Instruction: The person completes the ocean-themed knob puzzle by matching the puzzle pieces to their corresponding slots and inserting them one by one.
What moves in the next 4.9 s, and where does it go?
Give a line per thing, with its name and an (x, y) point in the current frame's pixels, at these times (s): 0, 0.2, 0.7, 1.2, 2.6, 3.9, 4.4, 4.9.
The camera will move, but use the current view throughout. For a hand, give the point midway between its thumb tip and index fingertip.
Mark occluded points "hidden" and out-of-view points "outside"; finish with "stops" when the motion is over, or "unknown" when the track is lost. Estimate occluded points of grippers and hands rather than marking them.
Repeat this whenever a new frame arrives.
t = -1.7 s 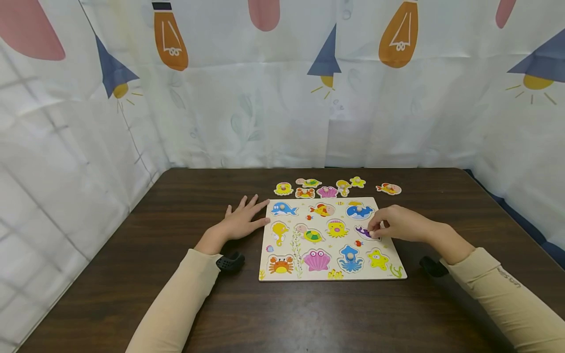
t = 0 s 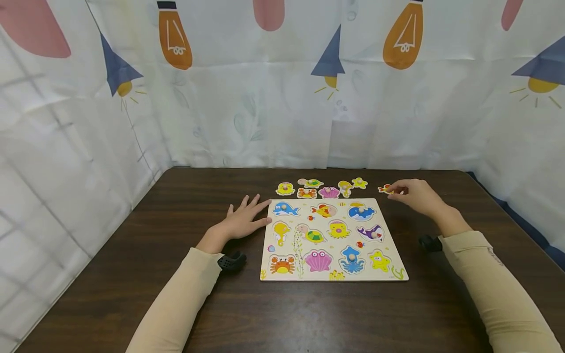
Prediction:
red and yellow fish puzzle piece: (388, 189) (388, 189) (388, 189) (390, 189) (390, 188) (356, 202) (345, 203) (334, 205)
right hand: (382, 196) (386, 190) (387, 187) (387, 188) (387, 188) (351, 204) (338, 206) (328, 205)

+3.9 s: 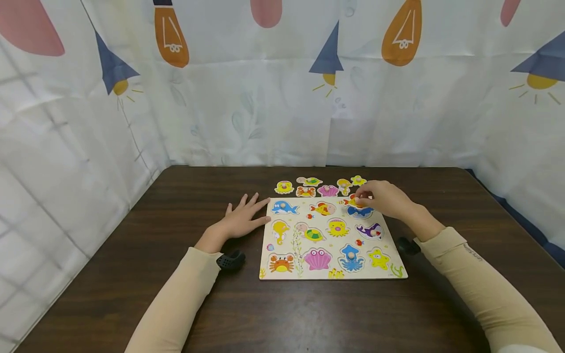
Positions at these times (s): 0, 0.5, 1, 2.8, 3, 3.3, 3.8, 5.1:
red and yellow fish puzzle piece: (355, 201) (344, 202) (333, 204) (323, 208) stops
right hand: (350, 203) (337, 204) (327, 204) (314, 209) (315, 209) (314, 210) (315, 210) (338, 184)

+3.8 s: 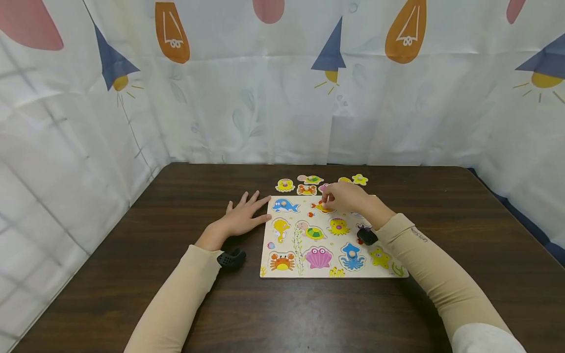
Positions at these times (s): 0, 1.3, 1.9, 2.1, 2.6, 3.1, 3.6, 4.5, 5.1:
yellow seahorse puzzle piece: (345, 180) (345, 180) (345, 186) (344, 185) (344, 185) (344, 183) (345, 184) (338, 192) (324, 197)
right hand: (316, 208) (340, 182) (338, 185) (339, 186) (338, 186) (338, 183) (339, 184) (333, 192) (317, 198)

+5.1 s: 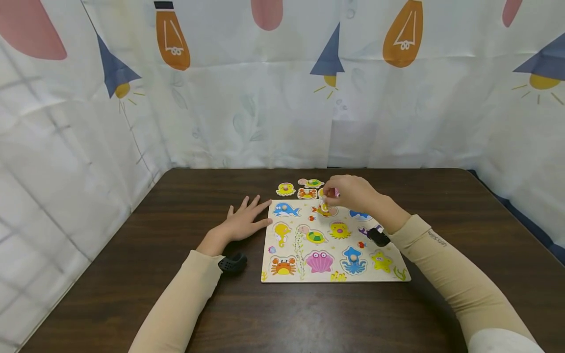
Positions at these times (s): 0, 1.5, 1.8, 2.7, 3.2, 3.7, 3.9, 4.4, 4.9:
yellow seahorse puzzle piece: (324, 200) (286, 231) (283, 233) stops
right hand: (317, 201) (277, 233) (274, 236) (270, 237) (272, 233) (280, 220) (284, 213) (295, 191) (312, 189)

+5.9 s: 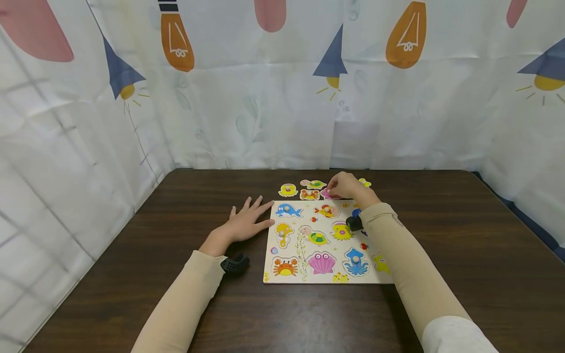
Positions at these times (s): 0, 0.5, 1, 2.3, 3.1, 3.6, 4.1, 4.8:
pink shell puzzle piece: (329, 193) (331, 192) (332, 191) (324, 224) (320, 253) (323, 260) stops
right hand: (321, 194) (322, 192) (323, 190) (316, 224) (311, 254) (314, 261) stops

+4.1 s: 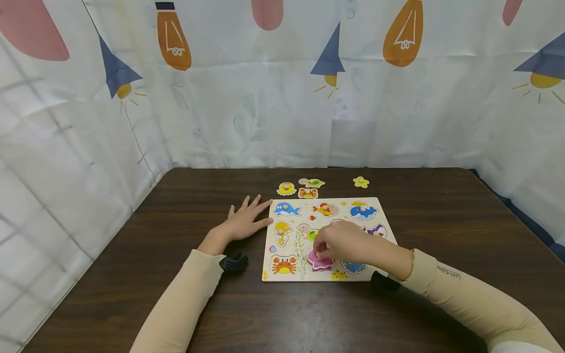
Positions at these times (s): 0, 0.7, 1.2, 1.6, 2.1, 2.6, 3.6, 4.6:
right hand: (310, 261) (311, 259) (309, 263) (307, 265) (308, 265) (309, 265) (312, 208) (351, 175)

